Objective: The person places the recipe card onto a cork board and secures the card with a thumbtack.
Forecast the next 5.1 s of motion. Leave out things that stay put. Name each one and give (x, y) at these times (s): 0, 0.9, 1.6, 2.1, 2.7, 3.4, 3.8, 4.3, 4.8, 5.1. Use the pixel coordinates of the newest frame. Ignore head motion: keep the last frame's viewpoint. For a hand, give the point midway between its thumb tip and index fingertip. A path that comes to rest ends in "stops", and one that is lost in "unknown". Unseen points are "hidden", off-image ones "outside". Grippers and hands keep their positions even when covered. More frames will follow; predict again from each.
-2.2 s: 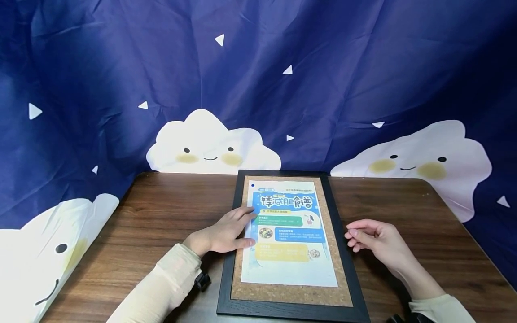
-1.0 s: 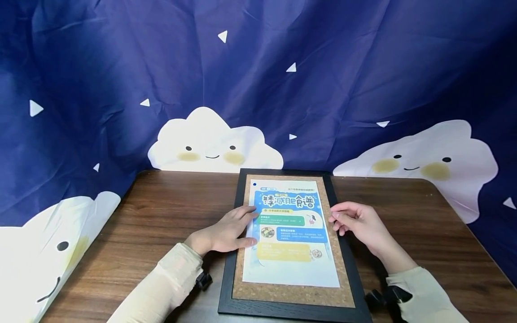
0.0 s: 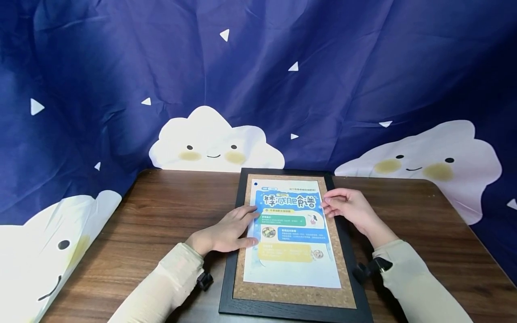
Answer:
blue thumbtack: (322, 198) (314, 187) stops
right hand: (330, 198) (320, 187) (318, 184) (317, 185) (317, 186) (317, 187) (317, 187) (319, 186) (322, 184) (329, 185)

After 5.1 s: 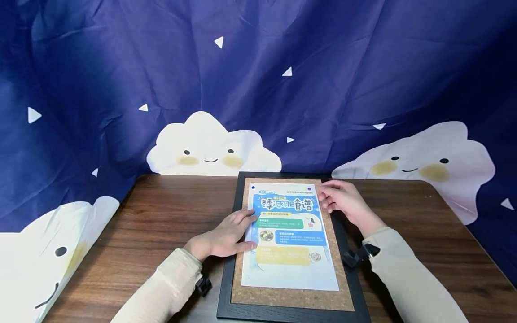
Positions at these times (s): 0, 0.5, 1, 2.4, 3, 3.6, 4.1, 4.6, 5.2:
right hand: (325, 188) (333, 191) (341, 196) (357, 214) (364, 223) (369, 232) (370, 234) stops

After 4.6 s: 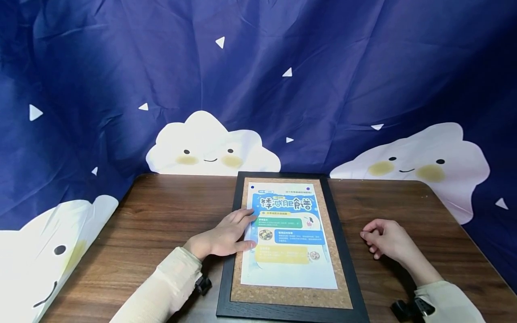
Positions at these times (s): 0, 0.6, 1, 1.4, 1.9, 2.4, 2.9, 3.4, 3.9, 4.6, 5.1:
red thumbtack: hidden hidden hidden hidden hidden hidden (354, 238) (349, 238) (345, 237) (333, 240) (324, 242)
right hand: (369, 234) (371, 234) (372, 235) (372, 235) (368, 236) (365, 238) (359, 240) (355, 238) (351, 238) (339, 242) (330, 244)

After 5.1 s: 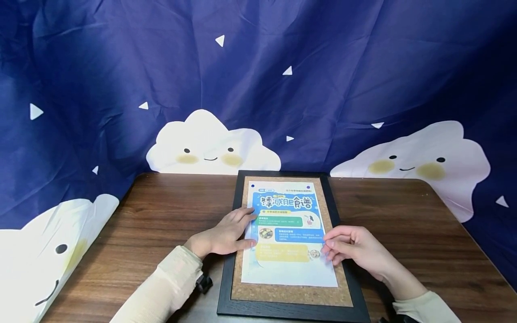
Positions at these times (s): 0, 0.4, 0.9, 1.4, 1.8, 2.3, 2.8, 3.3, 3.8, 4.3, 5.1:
red thumbtack: (324, 240) (318, 241) (311, 243) (304, 245) (297, 248) (287, 252) (278, 257) (268, 261) (259, 267) (250, 271) (246, 273)
right hand: (330, 242) (325, 243) (319, 245) (311, 247) (304, 248) (293, 253) (285, 258) (275, 262) (265, 268) (256, 272) (251, 275)

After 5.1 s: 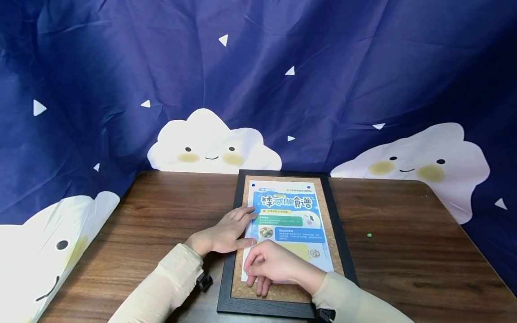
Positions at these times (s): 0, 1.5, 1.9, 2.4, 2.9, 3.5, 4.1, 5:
right hand: (251, 274) (265, 272) (273, 272) (279, 269) (288, 266) (294, 265) (300, 263) (310, 260)

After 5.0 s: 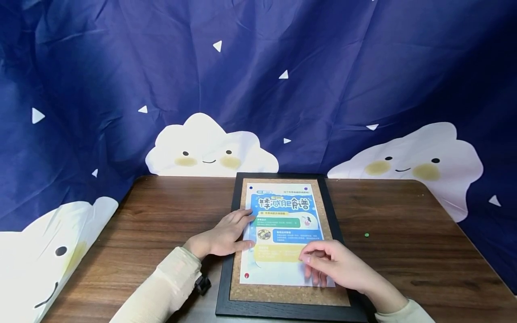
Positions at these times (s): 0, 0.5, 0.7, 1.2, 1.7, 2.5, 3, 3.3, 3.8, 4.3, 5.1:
right hand: (308, 261) (316, 257) (319, 255) (328, 254) (334, 249) (347, 244) (358, 240) (365, 238) (371, 234) stops

